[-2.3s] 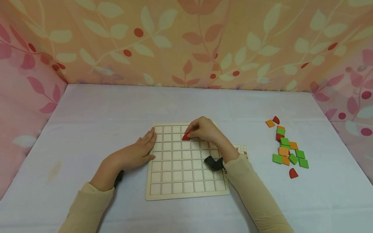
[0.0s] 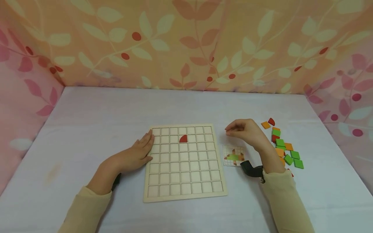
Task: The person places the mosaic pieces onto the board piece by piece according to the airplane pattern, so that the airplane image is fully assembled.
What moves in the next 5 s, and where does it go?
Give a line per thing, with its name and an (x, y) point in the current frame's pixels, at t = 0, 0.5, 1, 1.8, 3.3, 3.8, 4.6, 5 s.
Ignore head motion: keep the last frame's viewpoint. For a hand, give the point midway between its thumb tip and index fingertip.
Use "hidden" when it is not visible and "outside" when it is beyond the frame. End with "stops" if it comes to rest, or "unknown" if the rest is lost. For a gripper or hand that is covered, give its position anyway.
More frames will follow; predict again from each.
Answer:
orange square tile: (266, 125) (266, 125) (266, 125) (265, 124) (252, 122) (243, 121) (223, 123) (208, 127)
right hand: (226, 132) (248, 125) (264, 120) (266, 123) (255, 120) (246, 118) (224, 121) (210, 125)

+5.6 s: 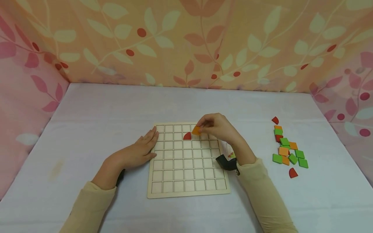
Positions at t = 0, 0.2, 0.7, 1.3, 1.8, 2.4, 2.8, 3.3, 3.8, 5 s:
orange square tile: (197, 130) (191, 134) (188, 142) stops
right hand: (197, 130) (192, 133) (187, 140) (186, 142) (190, 140) (214, 134) (234, 131) (262, 126) (282, 131) (280, 137)

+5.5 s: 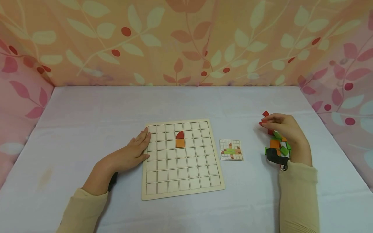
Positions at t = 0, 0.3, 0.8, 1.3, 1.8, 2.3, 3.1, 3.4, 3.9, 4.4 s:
red quarter-circle tile: (262, 123) (256, 123) (242, 125) (235, 126) (215, 133) (200, 136) (178, 143) (167, 148) (162, 153) (161, 155)
right hand: (263, 122) (256, 121) (243, 122) (234, 125) (216, 131) (202, 136) (178, 143) (167, 148) (161, 151) (162, 153)

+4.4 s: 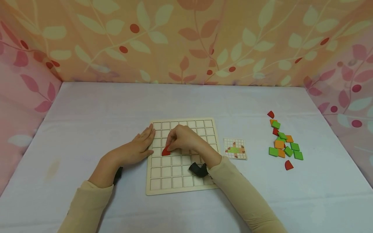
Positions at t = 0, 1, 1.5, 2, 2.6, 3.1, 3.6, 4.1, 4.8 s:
right hand: (166, 149) (171, 149) (194, 143) (220, 139) (247, 140) (268, 142) (277, 148) (274, 150) (272, 151)

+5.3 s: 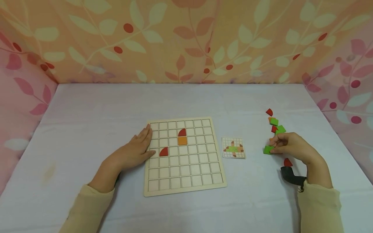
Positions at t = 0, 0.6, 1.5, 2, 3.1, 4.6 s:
green square tile: (269, 150) (265, 149) (236, 139) (213, 139) (174, 145) (173, 149)
right hand: (271, 149) (267, 148) (238, 139) (215, 139) (174, 144) (174, 147)

